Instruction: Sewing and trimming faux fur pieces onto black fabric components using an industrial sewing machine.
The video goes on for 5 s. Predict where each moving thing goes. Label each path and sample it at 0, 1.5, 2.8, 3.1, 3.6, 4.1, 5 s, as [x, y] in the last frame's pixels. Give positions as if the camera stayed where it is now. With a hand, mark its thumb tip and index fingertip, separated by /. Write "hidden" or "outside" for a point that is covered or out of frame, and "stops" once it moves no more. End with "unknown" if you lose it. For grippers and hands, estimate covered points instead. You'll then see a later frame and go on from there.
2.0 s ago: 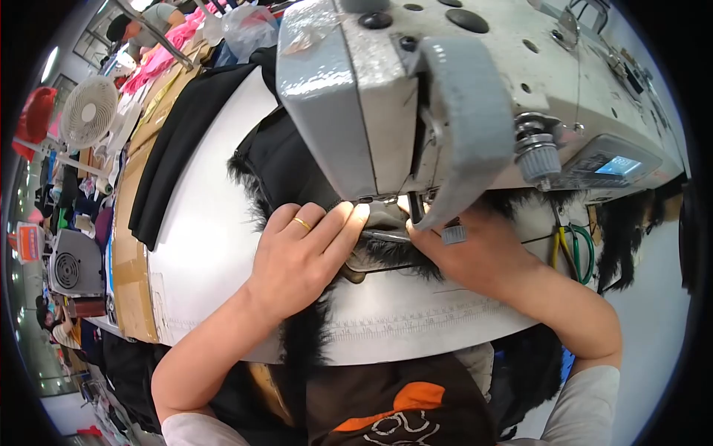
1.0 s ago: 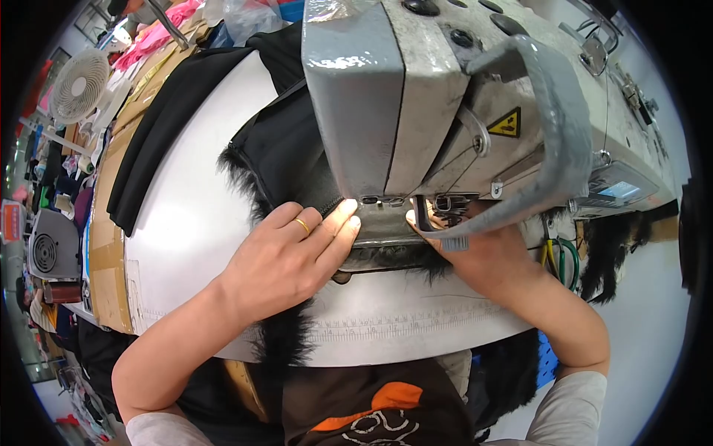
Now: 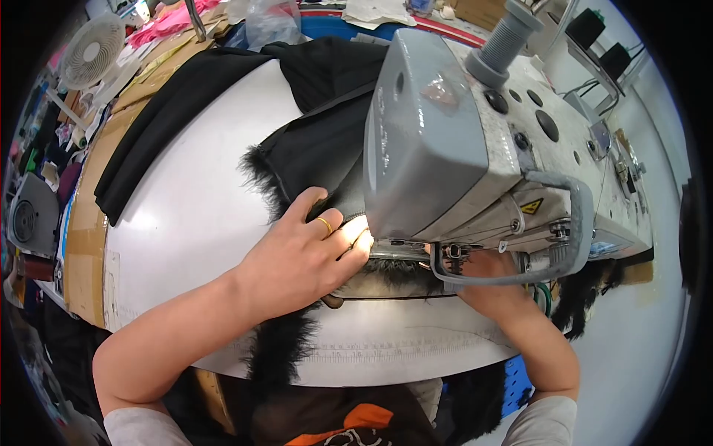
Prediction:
black fabric garment: [329, 100] [311, 101] [338, 110] [338, 106] [331, 108] [331, 114] [327, 111]
left hand: [342, 263]/[358, 245] [324, 234]/[339, 223] [335, 267]/[350, 250] [336, 261]/[344, 249] [334, 258]/[356, 238] [326, 256]/[341, 242] [342, 261]/[358, 244]
right hand: [450, 272]/[439, 259] [425, 265]/[420, 251] [466, 273]/[468, 272] [466, 272]/[467, 272] [423, 281]/[419, 255] [440, 260]/[434, 256] [471, 271]/[438, 247]

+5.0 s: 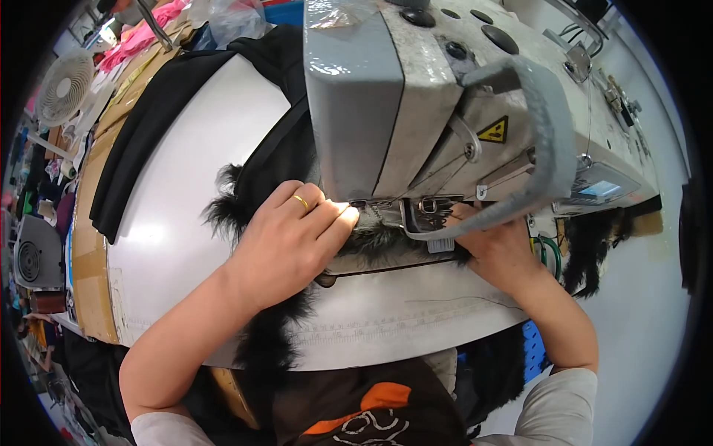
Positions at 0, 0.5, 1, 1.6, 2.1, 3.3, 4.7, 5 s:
black fabric garment: [294, 89] [307, 80] [307, 75] [300, 73] [303, 76] [299, 80] [307, 71] [306, 71]
left hand: [333, 237]/[347, 218] [334, 242]/[351, 214] [332, 238]/[339, 220] [328, 235]/[337, 221] [301, 218]/[330, 201] [320, 243]/[341, 215] [328, 241]/[355, 213] [337, 234]/[358, 204]
right hand: [472, 232]/[432, 210] [472, 244]/[434, 212] [475, 242]/[436, 216] [429, 264]/[407, 221] [419, 228]/[398, 211] [429, 237]/[422, 224] [456, 245]/[422, 222] [395, 244]/[394, 216]

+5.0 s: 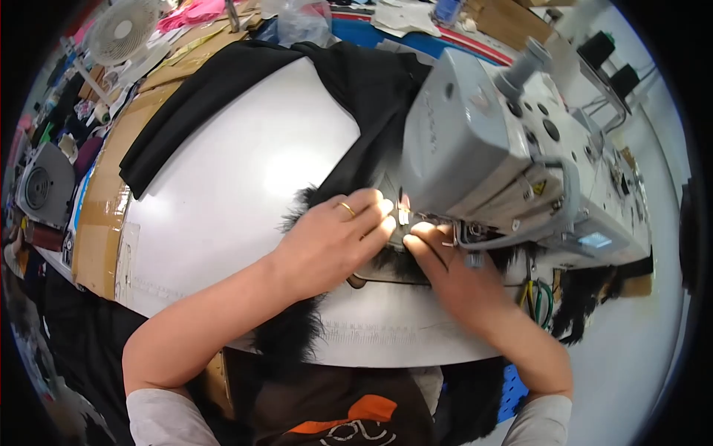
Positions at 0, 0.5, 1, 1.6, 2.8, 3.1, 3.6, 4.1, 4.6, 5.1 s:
black fabric garment: [373, 95] [364, 95] [345, 80] [363, 92] [369, 95] [365, 95] [361, 90] [364, 85] [364, 87] [369, 90]
black faux fur strip: [290, 332] [285, 323] [282, 323] [285, 322] [285, 325] [278, 329] [268, 332] [267, 329] [269, 324] [270, 323]
left hand: [369, 243]/[393, 221] [342, 246]/[367, 219] [344, 251]/[371, 228] [353, 244]/[379, 225] [368, 243]/[393, 222] [351, 251]/[374, 227] [342, 259]/[363, 239] [353, 249]/[374, 228] [354, 246]/[366, 234] [356, 242]/[378, 223]
right hand: [415, 263]/[418, 239] [427, 265]/[416, 244] [432, 278]/[432, 266] [452, 265]/[446, 245] [459, 256]/[430, 231] [437, 265]/[428, 242] [440, 270]/[413, 251] [452, 263]/[443, 244] [452, 264]/[444, 247] [457, 263]/[452, 254]

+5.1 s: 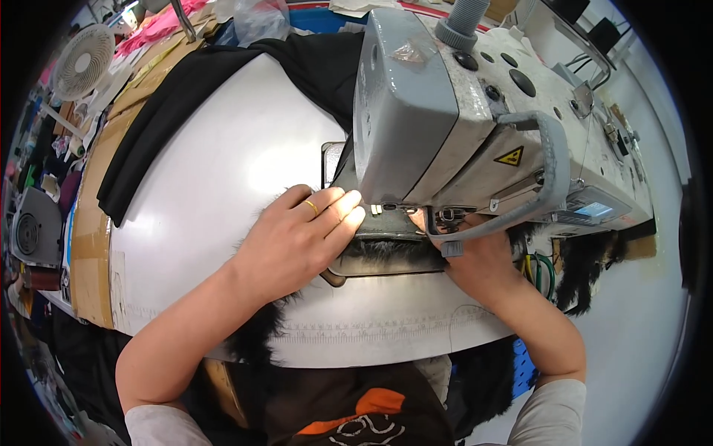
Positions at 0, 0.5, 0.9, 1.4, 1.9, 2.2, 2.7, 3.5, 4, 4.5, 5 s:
black fabric garment: [326, 76] [324, 75] [321, 69] [259, 50] [254, 50] [241, 52] [242, 49] [289, 41] [316, 61] [323, 61] [312, 56]
black faux fur strip: [256, 332] [256, 338] [258, 330] [251, 320] [254, 327] [254, 332] [256, 342] [264, 347] [263, 344] [267, 350] [275, 345]
left hand: [333, 237]/[354, 215] [339, 238]/[360, 212] [321, 223]/[331, 194] [298, 226]/[320, 203] [320, 244]/[348, 220] [310, 253]/[328, 234] [310, 248]/[346, 228] [338, 246]/[367, 219] [337, 246]/[365, 218] [344, 251]/[374, 217] [351, 245]/[376, 217]
right hand: [446, 246]/[440, 237] [431, 244]/[425, 230] [395, 237]/[395, 217] [410, 248]/[402, 231] [417, 254]/[405, 232] [408, 258]/[393, 234] [415, 254]/[398, 229] [438, 246]/[427, 229] [439, 244]/[422, 222] [446, 242]/[438, 228] [453, 229]/[422, 204]

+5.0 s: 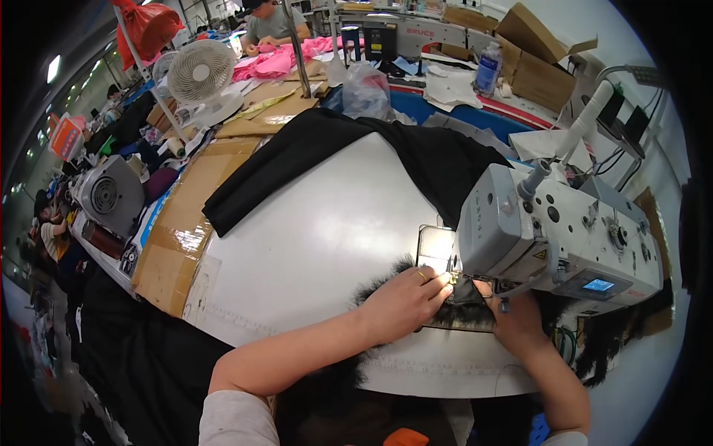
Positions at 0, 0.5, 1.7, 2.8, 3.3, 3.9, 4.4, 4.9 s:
black fabric garment: [423, 154] [424, 162] [528, 293] stops
black faux fur strip: [340, 374] [328, 372] [358, 345] [346, 337] [314, 323] [526, 392] [580, 371] [615, 310]
scissors with yellow and green handles: [564, 341] [564, 341] [461, 344] [446, 333] [539, 392] [559, 342] stops
left hand: [424, 306]/[447, 288] [416, 294]/[434, 279] [428, 271]/[426, 266] [414, 263]/[410, 258] [344, 250]/[347, 243] [538, 364]/[556, 335] [567, 374]/[571, 354] [534, 410]/[544, 389]
right hand: [500, 306]/[480, 284] [495, 336]/[484, 307] [465, 340]/[444, 340] [433, 323]/[422, 336] [531, 403]/[541, 385] [541, 379]/[544, 357] [584, 366]/[576, 365] [640, 267]/[638, 267]

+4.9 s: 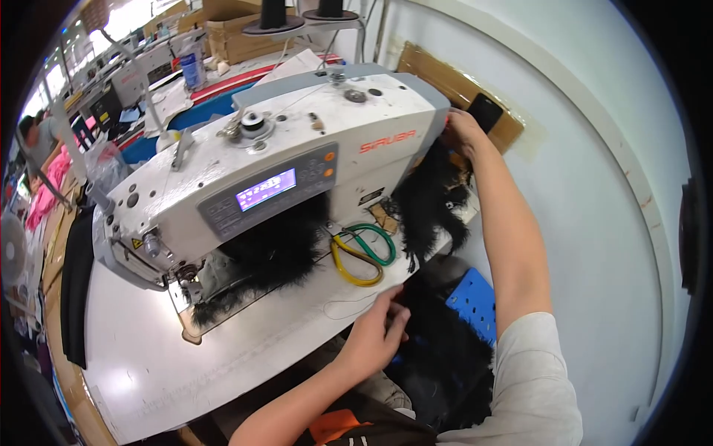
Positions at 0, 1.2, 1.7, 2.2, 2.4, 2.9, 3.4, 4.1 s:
black fabric garment: [262, 245] [146, 209] [145, 211] [146, 208] [145, 209] [148, 209] [145, 207] [133, 211]
left hand: [405, 316]/[400, 289] [190, 307]/[197, 294] [203, 305]/[201, 297] [198, 308]/[196, 299] [198, 310]/[197, 298] [197, 310]/[198, 298] [189, 305]/[191, 296] [196, 324]/[202, 302]
right hand: [435, 107]/[434, 109] [260, 313]/[227, 301] [228, 310]/[209, 291] [244, 302]/[211, 289] [245, 299]/[215, 283] [257, 290]/[228, 284] [255, 295]/[219, 285] [232, 304]/[219, 291]

